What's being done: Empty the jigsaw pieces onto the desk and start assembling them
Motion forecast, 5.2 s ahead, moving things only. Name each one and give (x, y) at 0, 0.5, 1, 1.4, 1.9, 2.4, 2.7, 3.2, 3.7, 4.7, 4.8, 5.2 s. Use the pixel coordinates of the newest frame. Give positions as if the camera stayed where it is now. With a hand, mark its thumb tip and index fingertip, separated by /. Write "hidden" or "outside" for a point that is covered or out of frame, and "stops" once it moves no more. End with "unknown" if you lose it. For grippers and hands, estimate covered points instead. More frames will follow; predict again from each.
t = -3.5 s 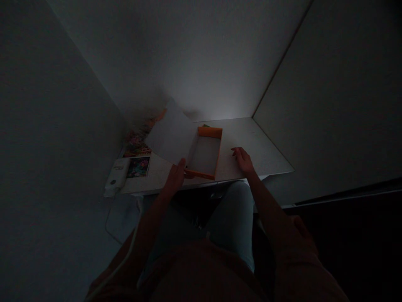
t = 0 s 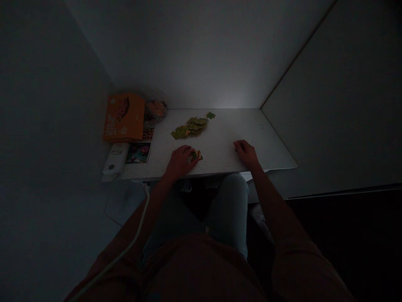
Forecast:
pile of jigsaw pieces: (192, 128) (192, 128) (194, 126) (196, 119) (194, 125) stops
teal and green jigsaw piece: (178, 133) (178, 133) (175, 131) (173, 129) (171, 127) (172, 136) (176, 143) (169, 146) (179, 142) (192, 154) stops
left hand: (196, 160)/(195, 151) (198, 160)/(197, 151) (203, 138)/(194, 120) (197, 122)/(196, 117) (194, 123)/(184, 117) (184, 145)/(180, 135) (182, 146)/(179, 137) (167, 138)/(164, 140) (177, 141)/(175, 142) (189, 151)/(177, 138) stops
right hand: (235, 142)/(234, 146) (232, 145)/(232, 146) (230, 144)/(233, 147) (230, 144)/(234, 147) (231, 145)/(234, 148) (233, 147)/(235, 148) (233, 146)/(236, 149) (233, 147)/(236, 148) (231, 146)/(233, 147) (225, 138)/(226, 137) (220, 130)/(221, 128) (209, 119)/(213, 116)

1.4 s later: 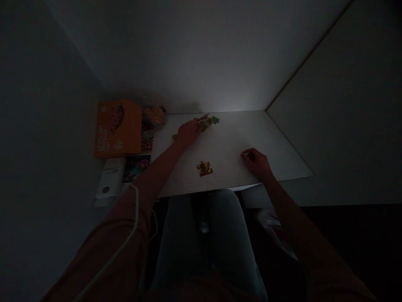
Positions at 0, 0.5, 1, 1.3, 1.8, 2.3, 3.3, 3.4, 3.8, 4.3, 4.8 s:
teal and green jigsaw piece: (175, 138) (172, 135) (174, 145) (180, 153) (173, 159) (185, 154) (201, 168) stops
green jigsaw piece: (215, 120) (215, 120) (215, 120) (215, 120) (215, 120) (215, 120) (215, 120) (215, 120) (214, 120) (225, 135) (210, 162)
left hand: (201, 127)/(199, 122) (197, 129)/(186, 122) (188, 154)/(183, 143) (186, 155)/(182, 146) (170, 149)/(166, 151) (181, 153)/(178, 152) (194, 162)/(180, 147) (194, 163)/(181, 148) (192, 162)/(182, 149) stops
right hand: (240, 153)/(243, 155) (241, 153)/(242, 156) (242, 155)/(244, 156) (242, 155)/(245, 156) (242, 155)/(244, 155) (240, 154)/(242, 155) (231, 145)/(232, 143) (226, 136)/(226, 133) (212, 123)/(216, 119) (224, 143)/(224, 131) (203, 144)/(202, 135)

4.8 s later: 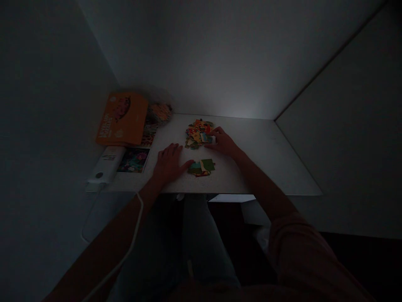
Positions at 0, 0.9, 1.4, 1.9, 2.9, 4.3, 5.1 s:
blue, white and green jigsaw piece: (208, 138) (202, 140) (197, 152) (198, 147) (200, 162) hidden hidden
blue jigsaw piece: hidden hidden hidden hidden (198, 149) (248, 142) hidden
left hand: (192, 160)/(183, 147) (185, 152)/(182, 146) (187, 150)/(183, 144) (190, 151)/(187, 154) (193, 152)/(190, 155) (183, 147)/(173, 139) (182, 148)/(175, 140)
right hand: (205, 146)/(205, 136) (207, 139)/(206, 140) (202, 153)/(197, 147) (204, 148)/(200, 142) (202, 148)/(202, 149) (202, 138)/(207, 128) (216, 142)/(221, 138)

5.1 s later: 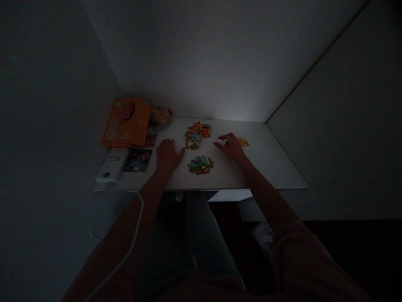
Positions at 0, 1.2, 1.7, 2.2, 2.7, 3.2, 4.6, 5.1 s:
light blue patterned jigsaw piece: (196, 137) (241, 142) stops
red and orange jigsaw piece: hidden hidden hidden (206, 136) (204, 139) (210, 121) (200, 158) (200, 158)
orange and brown jigsaw piece: hidden hidden hidden hidden hidden hidden (209, 127) (205, 157)
right hand: (214, 143)/(218, 139) (230, 142)/(237, 138) (192, 139)/(200, 135) (207, 142)/(211, 132) (203, 145)/(205, 138) (213, 131)/(217, 116) (212, 134)/(213, 118) (204, 155)/(206, 146)

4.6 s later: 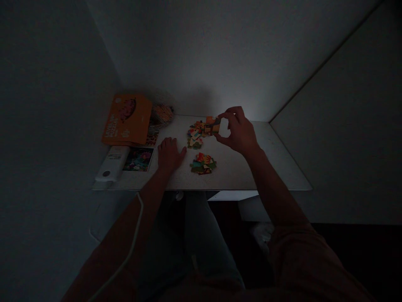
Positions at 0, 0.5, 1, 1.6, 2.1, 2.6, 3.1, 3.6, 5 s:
orange and brown jigsaw piece: (212, 126) (207, 157) (207, 157) hidden hidden hidden hidden hidden hidden
cream and orange jigsaw piece: (197, 142) (197, 142) (198, 141) (210, 143) (207, 158) hidden hidden hidden hidden
olive green jigsaw piece: hidden hidden hidden hidden (210, 142) (207, 156) (205, 157) hidden hidden
orange and pink jigsaw piece: hidden hidden hidden hidden hidden (208, 144) (210, 144) (206, 154) hidden
right hand: (215, 134)/(217, 118) (206, 155)/(208, 145) (200, 147)/(202, 136) (212, 148)/(213, 141) (211, 142)/(215, 132) (207, 157)/(212, 144) (209, 149)/(212, 142) (204, 146)/(207, 141) (196, 145)/(201, 141)

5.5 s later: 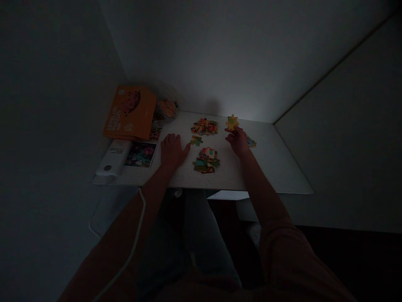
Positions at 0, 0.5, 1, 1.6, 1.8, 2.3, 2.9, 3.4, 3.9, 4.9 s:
yellow and green jigsaw piece: (232, 123) (212, 151) hidden hidden hidden hidden hidden hidden hidden hidden
green and orange jigsaw piece: (197, 140) (197, 140) (196, 141) (226, 142) (226, 142) (226, 142) (204, 144) (210, 151) stops
red jigsaw piece: hidden hidden hidden hidden hidden hidden (212, 127) (212, 127) (218, 128) (246, 140)
right hand: (235, 122)/(228, 127) (217, 147)/(223, 149) (193, 147)/(197, 139) (209, 161)/(205, 149) (206, 166)/(208, 147) (191, 153)/(194, 139) (204, 153)/(204, 139) (206, 138)/(209, 133) (213, 136)/(217, 125) (237, 128)/(239, 120)

